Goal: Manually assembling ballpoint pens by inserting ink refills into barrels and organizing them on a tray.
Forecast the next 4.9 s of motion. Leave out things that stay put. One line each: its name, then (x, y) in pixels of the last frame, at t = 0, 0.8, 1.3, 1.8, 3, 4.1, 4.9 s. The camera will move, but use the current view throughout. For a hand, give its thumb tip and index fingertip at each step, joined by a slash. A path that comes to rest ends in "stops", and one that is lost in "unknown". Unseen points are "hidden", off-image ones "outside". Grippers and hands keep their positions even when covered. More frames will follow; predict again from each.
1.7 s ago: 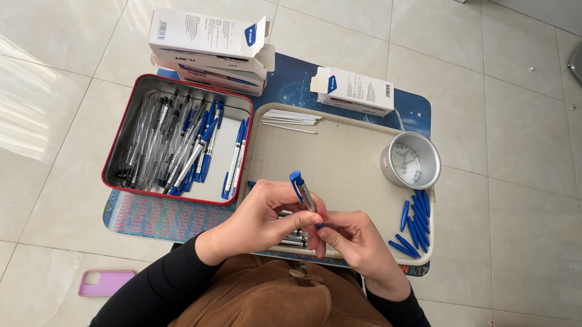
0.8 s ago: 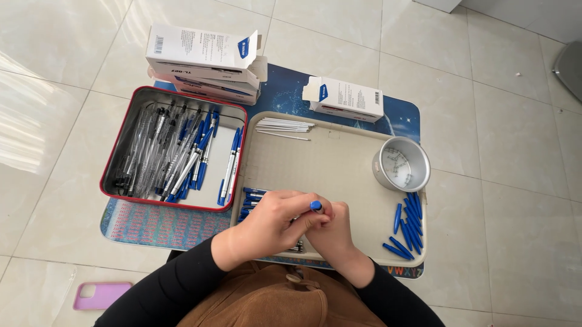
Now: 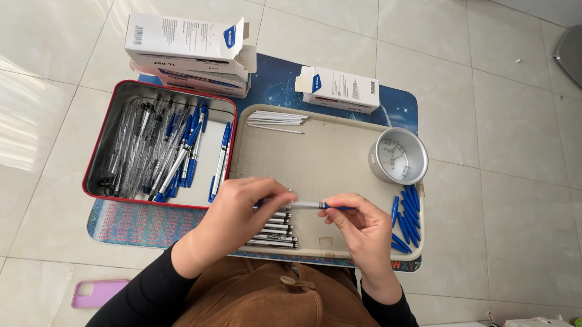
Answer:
silver pen barrel with blue clip: (296, 204) (298, 197) (298, 204) (299, 203) (270, 202) (269, 195) (269, 195)
blue pen grip: (339, 207) (344, 205) (340, 211) (341, 209) hidden hidden (422, 166)
white ink refill: hidden hidden hidden hidden (351, 192) hidden (289, 142)
left hand: (291, 199)/(288, 201) (295, 211)/(287, 191) (290, 208)/(292, 203) (285, 196)/(268, 206) (261, 203)/(256, 202) (270, 166)/(267, 176) (254, 142)/(259, 145)
right hand: (326, 210)/(325, 204) (330, 209)/(332, 203) (321, 214)/(321, 206) (328, 211)/(328, 204) (358, 204)/(353, 206) (338, 219)/(335, 219) (403, 164)/(407, 150)

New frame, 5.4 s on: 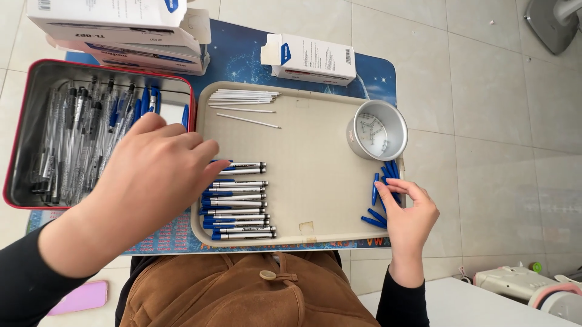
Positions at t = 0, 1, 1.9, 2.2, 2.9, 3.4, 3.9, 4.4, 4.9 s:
silver pen barrel with blue clip: hidden hidden (303, 190) (318, 210) (286, 203) (285, 199) (277, 190) (277, 192) (284, 189)
blue pen grip: (386, 183) (359, 163) stops
blue pen grip: hidden hidden (336, 182) (330, 189) (317, 202) (324, 201) stops
left hand: (223, 160)/(189, 175) (274, 296)/(195, 310) (307, 203)/(292, 200) (323, 217)/(305, 215) (287, 198)/(257, 208) (282, 202)/(265, 200) outside/(296, 259) unknown
right hand: (379, 184)/(386, 183) (321, 191)/(320, 190) (377, 179)/(341, 148) (400, 165)/(369, 197) (304, 207)/(304, 206) (309, 203)/(304, 193) (314, 199)/(310, 190) stops

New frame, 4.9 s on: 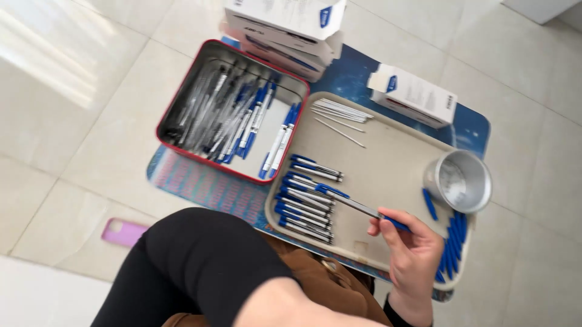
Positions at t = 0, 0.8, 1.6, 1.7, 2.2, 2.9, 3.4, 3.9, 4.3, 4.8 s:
silver pen barrel with blue clip: (350, 203) (353, 210) (351, 210) (350, 209) (316, 177) (319, 175) (321, 173) (321, 173) (321, 173) hidden
blue pen grip: (397, 223) (389, 225) (391, 225) (395, 226) (419, 229) (398, 230) (419, 221) (475, 198) (472, 239) hidden
white ink refill: hidden hidden hidden hidden (382, 216) (369, 217) (341, 146) (346, 133) (334, 127) (334, 127)
left hand: outside (356, 222)/(357, 199) (354, 212)/(348, 205) (352, 209)/(344, 201) (309, 181)/(319, 180) (346, 206)/(354, 208) (297, 134)/(304, 146) (305, 128)/(313, 129) (320, 159)/(294, 158) (249, 142)/(237, 137)
right hand: (378, 219)/(378, 209) (374, 224)/(371, 214) (372, 224)/(372, 217) (375, 221)/(374, 217) (401, 224)/(398, 219) (377, 224)/(377, 218) (405, 215)/(402, 209) (461, 191)/(464, 187) (463, 233)/(468, 225) (451, 224)/(460, 222)

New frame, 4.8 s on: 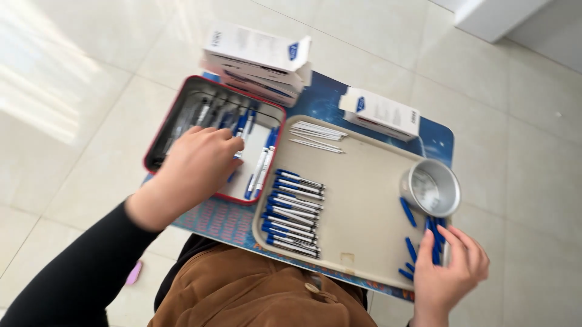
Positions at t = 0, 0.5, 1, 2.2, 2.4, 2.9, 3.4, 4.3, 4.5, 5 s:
silver pen barrel with blue clip: hidden (255, 142) (317, 218) (353, 226) (356, 225) (321, 216) (329, 218) (328, 217) (326, 214) (319, 198)
blue pen grip: hidden hidden (349, 259) (338, 274) (346, 262) (364, 236) (371, 233) (373, 232) (372, 232) (377, 241)
left hand: (240, 163)/(229, 159) (242, 159)/(230, 166) (344, 252)/(351, 249) (356, 252)/(351, 270) (357, 247)/(333, 253) (334, 221)/(327, 216) (327, 213)/(316, 213) (323, 212)/(312, 207) (324, 216)/(320, 209) (314, 193)/(310, 194)
right hand: (432, 231)/(439, 229) (389, 223)/(387, 220) (349, 244)/(327, 261) (340, 275)/(332, 278) (330, 260)/(323, 264) (343, 239)/(347, 226) (351, 234)/(358, 224) (354, 232)/(359, 224) (354, 232)/(354, 223) (357, 232)/(354, 230)

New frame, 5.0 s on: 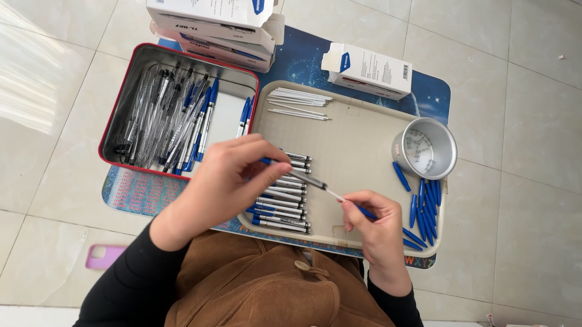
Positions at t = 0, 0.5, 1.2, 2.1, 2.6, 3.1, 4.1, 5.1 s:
silver pen barrel with blue clip: (296, 174) (267, 171) (287, 166) (287, 166) (287, 166) (287, 166) (287, 166) hidden
silver pen barrel with blue clip: (193, 141) (193, 141) (193, 141) (193, 141) hidden hidden hidden (375, 197)
blue pen grip: (365, 212) (391, 211) (376, 211) (398, 215) (440, 161) hidden hidden hidden
white ink refill: (335, 195) (364, 190) (344, 193) (318, 168) (311, 115) (309, 110) hidden hidden
left hand: (288, 169)/(285, 170) (262, 166)/(269, 161) (265, 173)/(267, 176) (266, 154)/(272, 173) (272, 118)/(278, 121) (293, 130)/(267, 130) (209, 113)/(204, 114) (340, 209)/(332, 204)
right hand: (344, 203)/(340, 202) (372, 200)/(369, 202) (356, 203)/(354, 204) (377, 201)/(374, 203) (425, 156)/(425, 153) (436, 200)/(437, 197) (413, 198)/(418, 197) (444, 172)/(424, 162)

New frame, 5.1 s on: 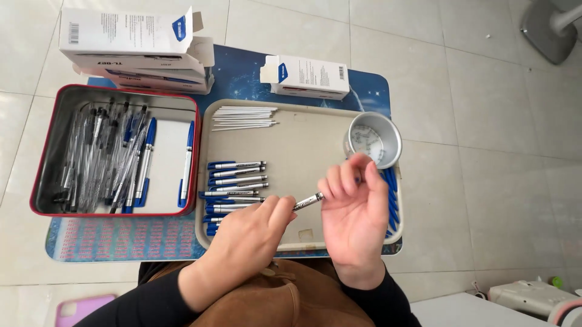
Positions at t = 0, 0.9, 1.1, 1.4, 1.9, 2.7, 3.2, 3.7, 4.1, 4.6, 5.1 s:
silver pen barrel with blue clip: (305, 203) (278, 227) (267, 231) (255, 224) (260, 217) (258, 218) (264, 216) (229, 197) (231, 183) hidden hidden
blue pen grip: (341, 187) (332, 212) (311, 223) (313, 216) (319, 210) (322, 217) (322, 215) (334, 223) (337, 214) (325, 220) (332, 220)
white ink refill: hidden hidden hidden hidden hidden hidden hidden (304, 216) (316, 201) (291, 209) (288, 210)
left hand: (292, 216)/(285, 213) (286, 233)/(268, 231) (275, 230)/(258, 228) (273, 227)/(258, 214) (262, 220)/(259, 207) (260, 219)/(252, 213) (263, 221)/(256, 208) (216, 196)/(220, 190) (203, 185)/(221, 188) (257, 215)/(259, 198) (247, 201)/(249, 212)
right hand: (370, 165)/(352, 159) (352, 205)/(319, 192) (309, 214)/(307, 226) (303, 221)/(302, 213) (307, 216)/(304, 209) (306, 220)/(306, 209) (305, 219)/(302, 209) (317, 220)/(314, 221) (330, 210)/(323, 210) (307, 218)/(302, 215) (312, 217)/(310, 218)

